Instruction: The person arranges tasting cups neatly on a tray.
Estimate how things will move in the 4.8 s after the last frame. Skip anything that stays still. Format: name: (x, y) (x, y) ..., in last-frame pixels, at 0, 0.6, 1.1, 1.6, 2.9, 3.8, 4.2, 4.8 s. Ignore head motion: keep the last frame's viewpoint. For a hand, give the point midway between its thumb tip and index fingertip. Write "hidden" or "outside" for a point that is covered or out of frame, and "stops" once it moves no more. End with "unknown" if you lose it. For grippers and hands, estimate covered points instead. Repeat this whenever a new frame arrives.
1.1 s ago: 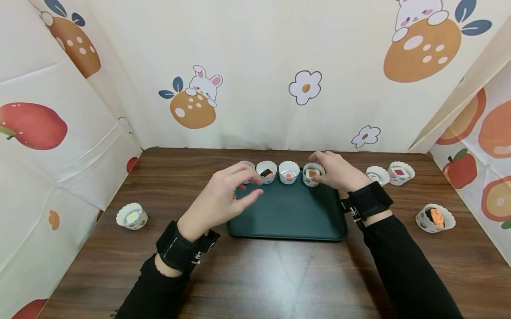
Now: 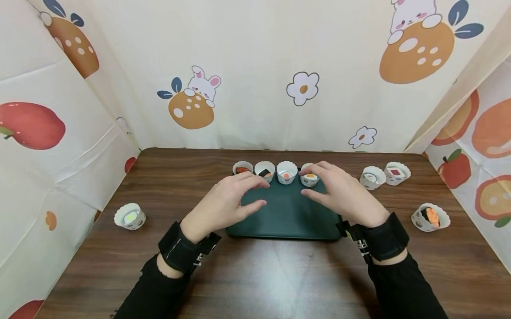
paper cup with green-centered sushi roll: (130, 217) (130, 217) (132, 218) (133, 218) (141, 212) (199, 195) (234, 200) (269, 207)
left hand: (267, 198) (232, 195) (176, 198) (140, 209) (145, 210) (202, 193) (238, 197) (271, 205)
right hand: (304, 184) (299, 196) (296, 204) (295, 210) (298, 209) (298, 206) (297, 205) (290, 204)

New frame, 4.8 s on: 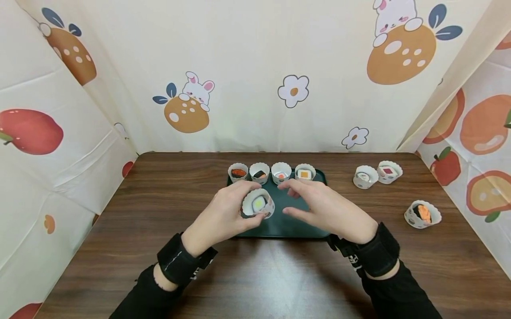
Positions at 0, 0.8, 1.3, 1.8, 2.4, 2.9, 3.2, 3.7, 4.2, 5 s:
paper cup with green-centered sushi roll: (258, 204) (271, 201) (272, 198) (277, 199) (280, 201) (282, 203) (280, 204) (270, 201) (245, 197) (234, 197)
left hand: (263, 204) (272, 202) (267, 198) (266, 201) (268, 207) (271, 209) (265, 204) (230, 177) (214, 169) (214, 170)
right hand: (282, 202) (279, 201) (278, 198) (276, 200) (276, 203) (278, 204) (277, 205) (267, 202) (241, 196) (229, 198)

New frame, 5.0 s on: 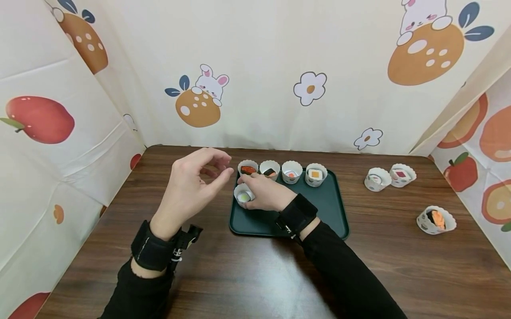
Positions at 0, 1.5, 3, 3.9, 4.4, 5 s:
paper cup with orange-topped seaweed sushi: (436, 221) (436, 221) hidden (434, 219) (422, 215) (388, 197)
left hand: (230, 168) (241, 176) (280, 203) (284, 206) (284, 205) (290, 202)
right hand: (239, 195) (248, 192) (393, 203) (430, 216) (416, 210) (377, 194)

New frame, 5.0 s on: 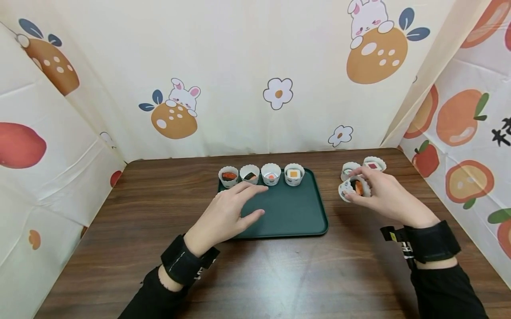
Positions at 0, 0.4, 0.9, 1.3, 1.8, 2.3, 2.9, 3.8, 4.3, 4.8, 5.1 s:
paper cup with orange-topped seaweed sushi: (354, 189) (333, 184) (312, 182) (296, 187) (286, 193) (284, 192) (281, 191) (273, 194) (272, 198) (273, 201) (274, 203)
left hand: (266, 202) (269, 200) (276, 199) (277, 199) (278, 201) (274, 197) (274, 196) (275, 196) (278, 200) (279, 205) (279, 206)
right hand: (349, 187) (327, 183) (307, 182) (290, 188) (277, 196) (279, 195) (282, 192) (284, 198) (283, 201) stops

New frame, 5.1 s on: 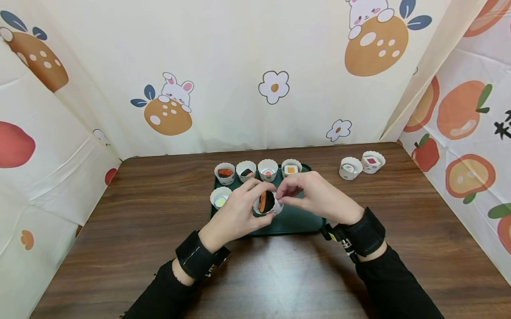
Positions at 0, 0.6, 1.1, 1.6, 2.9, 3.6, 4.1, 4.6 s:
paper cup with orange-topped seaweed sushi: (267, 203) (266, 204) (262, 203) (257, 199) (251, 193) stops
left hand: (275, 204) (273, 205) (269, 204) (264, 198) (256, 194) (259, 192) (253, 183) (239, 178)
right hand: (279, 202) (279, 206) (285, 203) (289, 201) (290, 199) (291, 197) (293, 195) (297, 190)

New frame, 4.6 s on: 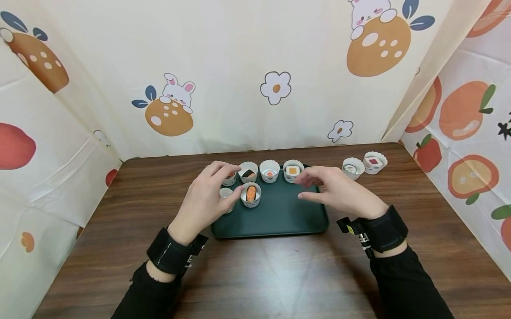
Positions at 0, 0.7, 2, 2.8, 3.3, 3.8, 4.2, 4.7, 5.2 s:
paper cup with white sushi roll: (353, 168) (353, 168) (343, 173) (341, 173) (335, 174) (329, 173) (318, 178) (299, 186) (286, 194)
left hand: (241, 180) (236, 180) (236, 182) (236, 182) (237, 183) (241, 183) (245, 184) (254, 190) (264, 197)
right hand: (299, 191) (335, 167) (341, 172) (338, 171) (331, 173) (326, 172) (316, 179) (297, 187) (283, 197)

